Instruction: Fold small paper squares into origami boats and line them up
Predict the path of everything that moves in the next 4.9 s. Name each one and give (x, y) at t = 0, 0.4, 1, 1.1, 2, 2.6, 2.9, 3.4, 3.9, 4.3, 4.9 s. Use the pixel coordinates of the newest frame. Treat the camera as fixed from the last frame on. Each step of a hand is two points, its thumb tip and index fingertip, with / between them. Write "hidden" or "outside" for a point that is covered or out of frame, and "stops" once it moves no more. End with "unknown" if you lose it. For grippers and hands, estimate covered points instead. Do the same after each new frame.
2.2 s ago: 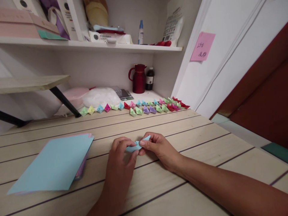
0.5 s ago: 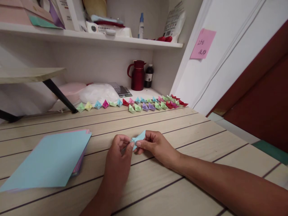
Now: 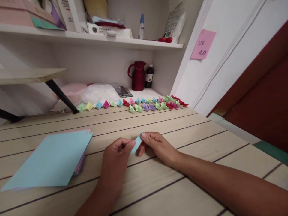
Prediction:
left hand: (136, 141)/(136, 146) (137, 142)/(137, 147) (135, 145)/(137, 144) (134, 148)/(136, 140) (131, 153)/(132, 144) (126, 150)/(130, 146) (128, 150)/(132, 150) (130, 150)/(135, 151) (133, 149)/(138, 152) (132, 152)/(137, 150) (132, 153)/(140, 151)
right hand: (141, 134)/(139, 151) (136, 148)/(138, 149) (141, 145)/(137, 134) (141, 145)/(136, 134) (143, 142)/(143, 141) (146, 139)/(144, 139) (146, 144)/(146, 144) (146, 145)/(146, 143) (145, 145)/(144, 143) (143, 149)/(143, 147) (143, 149)/(143, 145)

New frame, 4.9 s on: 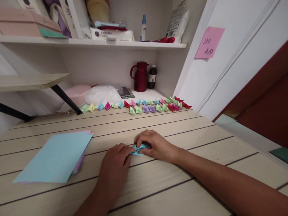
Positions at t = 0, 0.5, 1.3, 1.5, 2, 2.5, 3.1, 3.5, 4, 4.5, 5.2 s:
light blue origami boat: (138, 150) (136, 150) (137, 152) (137, 150) (135, 145) (136, 145) (136, 147) (134, 142) (137, 144) (139, 144) (140, 146)
left hand: (128, 155)/(136, 154) (128, 156)/(133, 152) (133, 156)/(135, 160) (133, 155)/(136, 159) (128, 154)/(129, 160) (130, 155)/(131, 159) (132, 156)/(132, 159) (128, 152)/(130, 156) (129, 148)/(133, 149) (127, 151)/(132, 140) (137, 158)/(138, 155)
right hand: (139, 153)/(139, 148) (139, 153)/(138, 151) (140, 151)/(138, 153) (137, 151)/(138, 154) (145, 136)/(142, 132) (141, 141)/(140, 142) (142, 142)/(142, 145) (144, 134)/(142, 135) (142, 140)/(139, 139) (148, 167)/(141, 147) (149, 136)/(147, 128)

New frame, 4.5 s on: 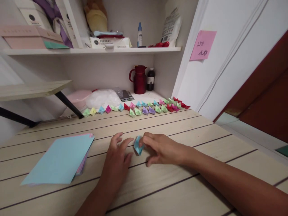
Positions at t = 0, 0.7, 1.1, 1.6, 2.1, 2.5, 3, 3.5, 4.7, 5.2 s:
light blue origami boat: (139, 145) (140, 147) (137, 145) (138, 145) (138, 143) (143, 145) (138, 146) (137, 149) (132, 147) (132, 146)
left hand: (127, 152)/(132, 141) (137, 158)/(138, 156) (129, 154)/(130, 143) (130, 156)/(131, 137) (130, 157)/(130, 134) (131, 158)/(136, 146) (132, 157)/(138, 150) (134, 157)/(138, 156) (132, 152)/(133, 156) (121, 149)/(126, 137)
right hand: (148, 167)/(141, 148) (148, 137)/(146, 129) (149, 161)/(143, 139) (151, 143)/(143, 137) (151, 142)/(141, 130) (152, 145)/(147, 143) (147, 150)/(141, 151) (145, 153)/(140, 153) (141, 154)/(138, 146) (142, 159)/(135, 143)

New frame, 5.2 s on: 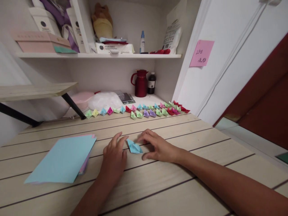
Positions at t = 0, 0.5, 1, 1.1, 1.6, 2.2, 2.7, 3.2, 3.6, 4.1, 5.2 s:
light blue origami boat: (134, 147) (137, 148) (135, 148) (136, 148) (138, 149) (137, 150) (137, 146) (137, 146) (137, 147) (137, 149) (127, 137)
left hand: (123, 150)/(128, 138) (129, 156)/(133, 147) (129, 155)/(133, 149) (130, 155)/(134, 150) (130, 153)/(136, 151) (131, 153)/(135, 152) (130, 152)/(134, 151) (129, 152)/(134, 145) (126, 149)/(128, 138) (125, 148)/(126, 138) (117, 145)/(121, 141)
right hand: (143, 160)/(137, 144) (142, 158)/(138, 146) (140, 147)/(136, 143) (139, 149)/(135, 145) (139, 151)/(137, 149) (138, 150)/(137, 148) (145, 144)/(140, 140) (150, 146)/(143, 142) (148, 151)/(143, 147) (145, 162)/(143, 153) (131, 142)/(132, 142)

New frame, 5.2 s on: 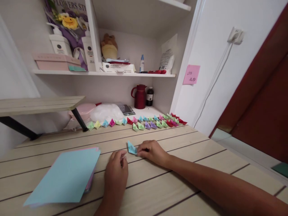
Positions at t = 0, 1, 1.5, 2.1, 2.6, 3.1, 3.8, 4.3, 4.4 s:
light blue origami boat: (132, 149) (130, 128) stops
left hand: (123, 158)/(127, 154) (126, 161)/(131, 159) (126, 161)/(132, 161) (127, 161)/(132, 162) (127, 161)/(131, 162) (131, 164)/(136, 164) (133, 160)/(136, 165) stops
right hand: (136, 155)/(137, 155) (131, 132)/(131, 132) (131, 132)/(132, 131) (132, 132)/(131, 130) (141, 164)/(135, 162) (154, 155)/(148, 152) (150, 135)/(147, 135) (149, 134)/(145, 134) (149, 134)/(145, 134)

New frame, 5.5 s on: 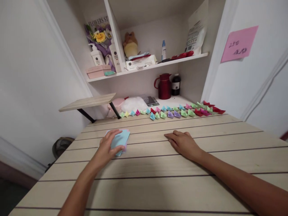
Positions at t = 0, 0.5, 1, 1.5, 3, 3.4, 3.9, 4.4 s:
left hand: (124, 146)/(125, 135) (117, 156)/(122, 143) (116, 154)/(121, 143) (117, 154)/(121, 142) (117, 152)/(121, 144) (118, 155)/(122, 145) (118, 152)/(119, 141) (115, 158)/(117, 146)

